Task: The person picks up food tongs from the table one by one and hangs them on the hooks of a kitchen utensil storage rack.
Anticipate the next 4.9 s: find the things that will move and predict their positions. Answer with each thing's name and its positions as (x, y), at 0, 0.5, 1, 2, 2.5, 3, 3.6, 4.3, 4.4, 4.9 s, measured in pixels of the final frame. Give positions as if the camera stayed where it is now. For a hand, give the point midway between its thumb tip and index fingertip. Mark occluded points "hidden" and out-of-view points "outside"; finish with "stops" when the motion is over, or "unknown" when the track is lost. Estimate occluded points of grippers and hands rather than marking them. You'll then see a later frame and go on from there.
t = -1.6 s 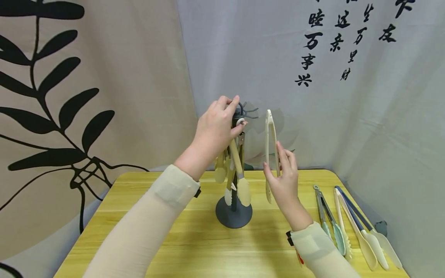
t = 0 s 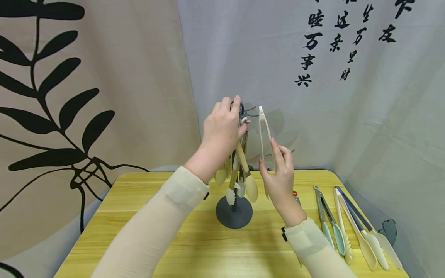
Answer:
cream plastic tongs: (266, 149) (264, 149) (260, 148) (255, 149) (254, 149) (255, 149) (251, 152) stops
right hand: (262, 150) (259, 149) (256, 148) (255, 148) (252, 150) (253, 154) (266, 162) (277, 178) (278, 181) (288, 192)

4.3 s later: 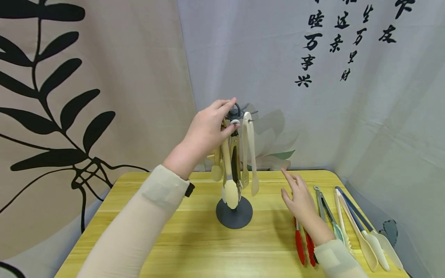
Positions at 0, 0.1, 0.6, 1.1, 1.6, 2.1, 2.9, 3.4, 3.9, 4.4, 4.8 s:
cream plastic tongs: (250, 153) (250, 153) (250, 153) (248, 156) (246, 156) (243, 158) (241, 162) stops
red silicone and steel tongs: (301, 229) (301, 229) (301, 229) (300, 229) (300, 228) (301, 228) (301, 228) (299, 226) (299, 217) (296, 208) (292, 198)
right hand: (277, 179) (278, 181) (288, 192) (291, 205) (291, 213) (291, 215) (291, 215) (292, 212) (292, 203) (288, 194) (285, 186)

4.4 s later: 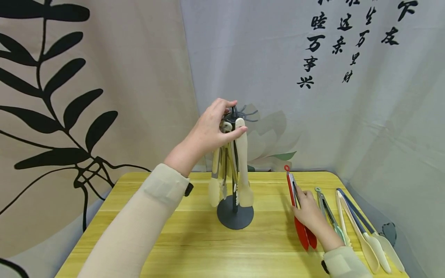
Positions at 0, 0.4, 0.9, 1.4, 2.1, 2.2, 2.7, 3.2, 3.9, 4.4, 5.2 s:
red silicone and steel tongs: (298, 208) (294, 199) (288, 187) (282, 179) (276, 170) (276, 168) (274, 163) (270, 161) (266, 161) (264, 160) (260, 160)
right hand: (290, 195) (287, 187) (282, 179) (276, 173) (270, 166) (270, 166) (268, 163) (265, 162) (261, 162) (260, 161) (255, 161)

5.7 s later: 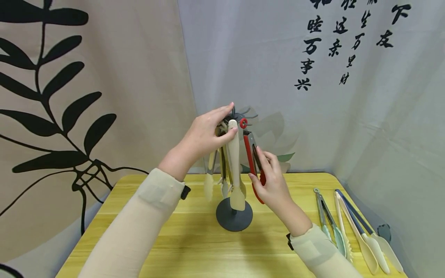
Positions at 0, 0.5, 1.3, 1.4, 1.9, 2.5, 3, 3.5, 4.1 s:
cream plastic tongs: (235, 164) (232, 165) (229, 165) (229, 165) (229, 165) (227, 164) (222, 164) stops
red silicone and steel tongs: (254, 161) (250, 161) (244, 162) (243, 162) (241, 161) (235, 161) stops
right hand: (249, 162) (245, 162) (239, 166) (238, 167) (240, 169) (259, 176) (282, 186) (299, 195) (313, 205)

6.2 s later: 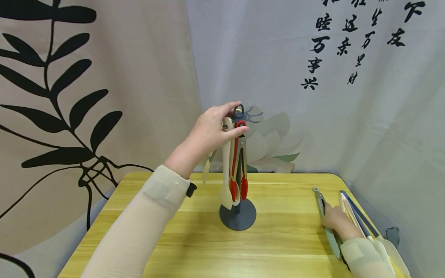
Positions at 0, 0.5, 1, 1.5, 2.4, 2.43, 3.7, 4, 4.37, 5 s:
mint green and steel tongs: (329, 222) (326, 217) (322, 211) (314, 202) (298, 188) (298, 188) (283, 173) (280, 171) (278, 169) (273, 164)

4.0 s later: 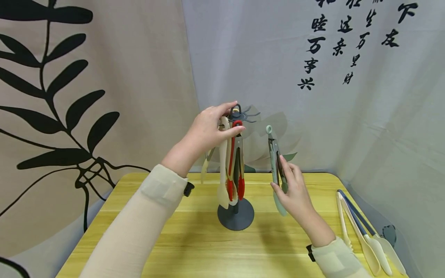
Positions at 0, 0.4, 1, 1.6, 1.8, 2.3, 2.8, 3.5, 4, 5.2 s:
mint green and steel tongs: (277, 171) (275, 168) (270, 163) (266, 162) (265, 162) (262, 162) (259, 161) (255, 162) (251, 161) (247, 158)
right hand: (271, 171) (270, 170) (265, 167) (261, 165) (259, 165) (255, 165) (253, 164) (249, 166) (247, 167) (263, 174)

